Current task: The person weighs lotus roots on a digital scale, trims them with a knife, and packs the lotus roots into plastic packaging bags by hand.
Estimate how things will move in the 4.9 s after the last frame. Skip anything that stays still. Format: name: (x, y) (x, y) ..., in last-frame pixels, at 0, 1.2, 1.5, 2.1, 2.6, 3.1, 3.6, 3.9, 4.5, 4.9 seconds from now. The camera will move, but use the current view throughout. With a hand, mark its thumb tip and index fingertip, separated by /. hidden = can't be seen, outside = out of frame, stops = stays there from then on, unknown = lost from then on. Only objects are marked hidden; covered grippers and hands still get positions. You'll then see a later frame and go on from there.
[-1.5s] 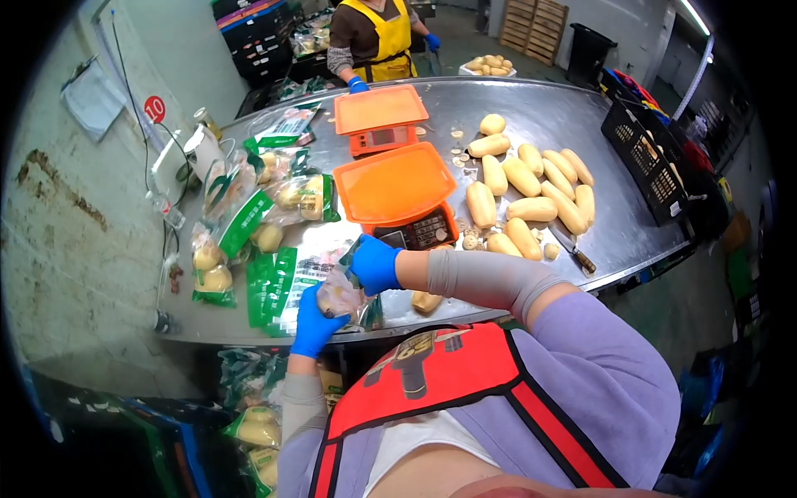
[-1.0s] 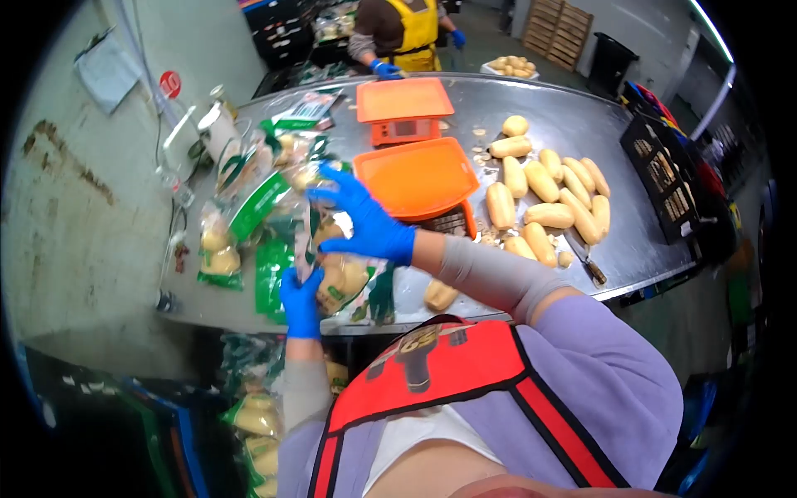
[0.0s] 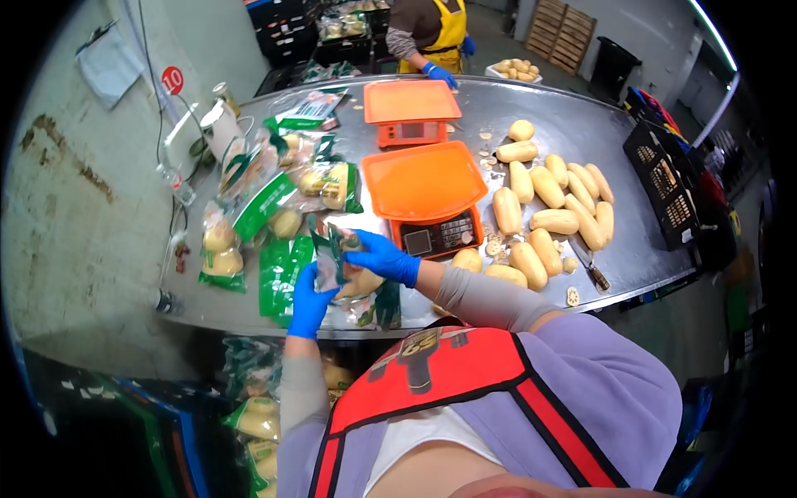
green and clear plastic bag of lotus roots: (345, 264) (341, 245) (345, 276) (346, 287) (347, 280) (342, 286) (340, 285) (339, 289) stops
left hand: (339, 287)/(322, 264) (327, 265)/(320, 265) (362, 301)/(353, 281) (338, 320)/(352, 322) (359, 313)/(360, 314) (369, 300)/(378, 296) (369, 302)/(374, 300) (365, 308)/(371, 303) (369, 316)/(373, 315) (369, 315)/(373, 317)
right hand: (346, 257)/(340, 232) (361, 259)/(354, 239) (393, 276)/(383, 276) (393, 297)/(385, 281) (376, 271)/(376, 274) (349, 268)/(345, 270) (346, 287)/(343, 282) (351, 286)/(358, 281) (352, 302)/(357, 297) (355, 303)/(357, 294)

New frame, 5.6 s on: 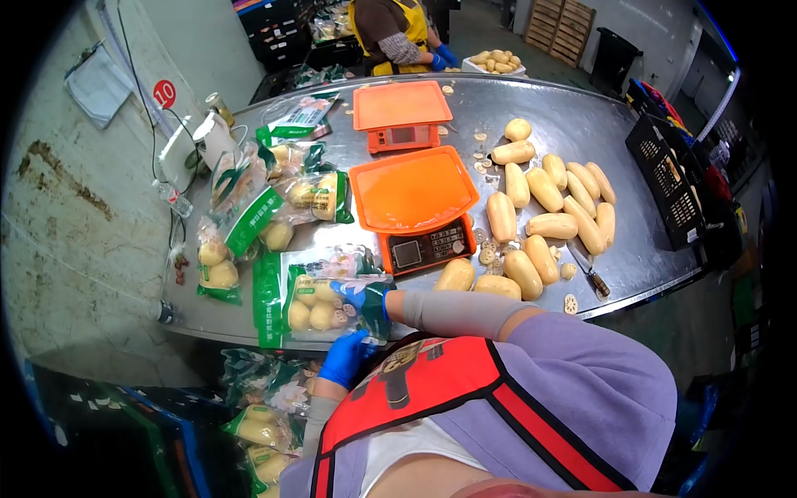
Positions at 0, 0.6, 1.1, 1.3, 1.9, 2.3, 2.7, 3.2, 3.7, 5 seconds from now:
green and clear plastic bag of lotus roots: (329, 306) (329, 306) (307, 277) (323, 286) (331, 300) (337, 302) (337, 308) (334, 310) (322, 306) (223, 325)
left hand: (360, 331)/(366, 332) (360, 333)/(365, 334) (269, 301)/(285, 286) (270, 315)/(291, 291) (256, 317)/(299, 304) (308, 326)/(286, 302) (323, 323)/(308, 318) (309, 318)/(296, 301) (293, 325)/(292, 317) (207, 337)/(208, 333)
right hand: (347, 312)/(347, 300) (348, 310)/(346, 294) (323, 264)/(324, 209) (349, 288)/(337, 232) (353, 276)/(340, 260) (355, 278)/(350, 266) (349, 289)/(344, 276) (346, 292)/(344, 279) (518, 153)/(517, 133) (423, 237)/(406, 218)

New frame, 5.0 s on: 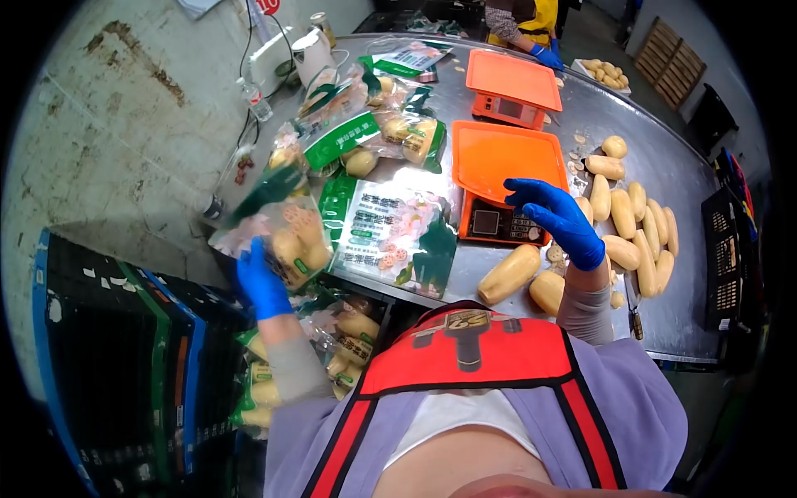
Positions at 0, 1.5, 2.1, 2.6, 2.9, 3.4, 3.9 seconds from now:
green and clear plastic bag of lotus roots: (281, 232) (397, 145) stops
left hand: (259, 239)/(261, 236) (392, 209)/(384, 193) (398, 250)/(400, 239) (427, 251)/(427, 239) (451, 273)/(444, 249) (460, 278)/(447, 250) (457, 280)/(442, 247)
right hand: (527, 209)/(513, 185) (472, 242)/(462, 230) (486, 273)/(474, 258) (605, 186)/(609, 159) (612, 279)/(614, 266) (613, 330)/(613, 328) (613, 328)/(613, 329)

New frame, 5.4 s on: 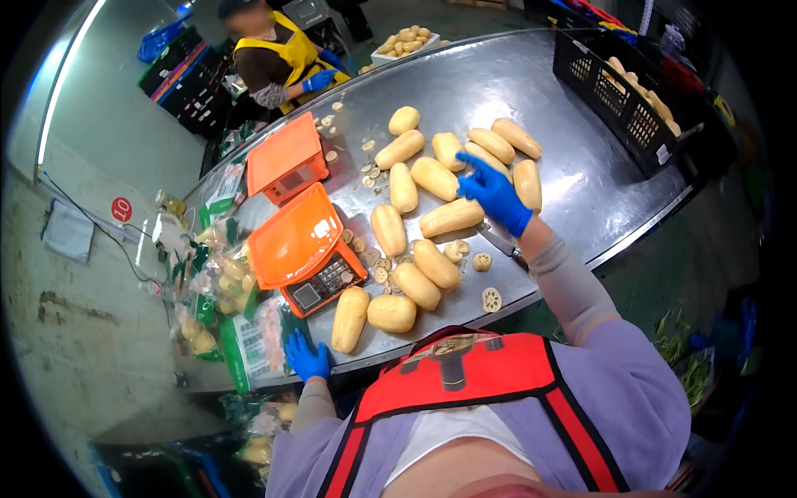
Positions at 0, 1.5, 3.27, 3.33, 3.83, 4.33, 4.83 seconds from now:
knife with a wooden handle: (506, 247) (514, 276) stops
right hand: (464, 184)/(460, 161) (537, 263)/(543, 250) stops

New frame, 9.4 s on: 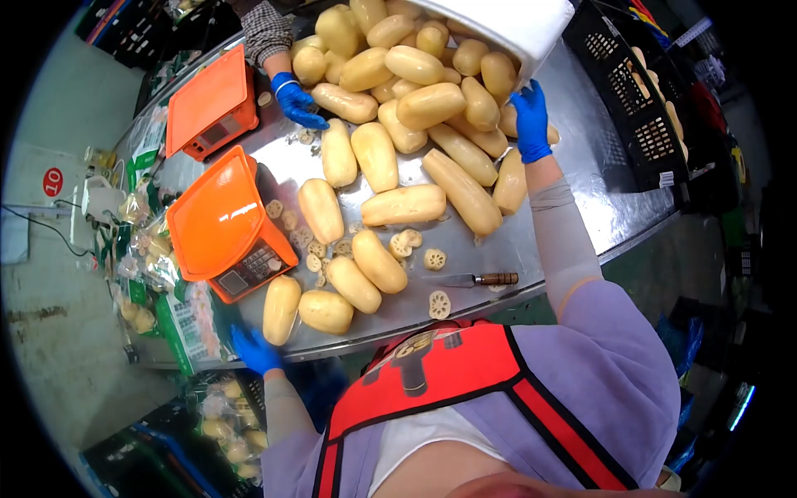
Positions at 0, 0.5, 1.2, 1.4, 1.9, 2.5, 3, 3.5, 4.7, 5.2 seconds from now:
small pale lotus root: hidden hidden hidden hidden hidden hidden (432, 70) (554, 197) hidden (457, 227)
thick oval lotus root: (366, 68) (366, 68) (366, 68) (366, 68) (366, 68) (366, 68) (366, 68) (366, 68) (365, 67) (210, 211)
right hand: (512, 93)/(526, 80) (516, 88)/(523, 78) (519, 97)/(532, 86) (516, 91)/(532, 74) (351, 106)/(339, 77) (332, 100)/(326, 71) (442, 89)/(453, 49) (542, 191)/(567, 174) (361, 91)/(348, 56) (214, 240)/(187, 210)

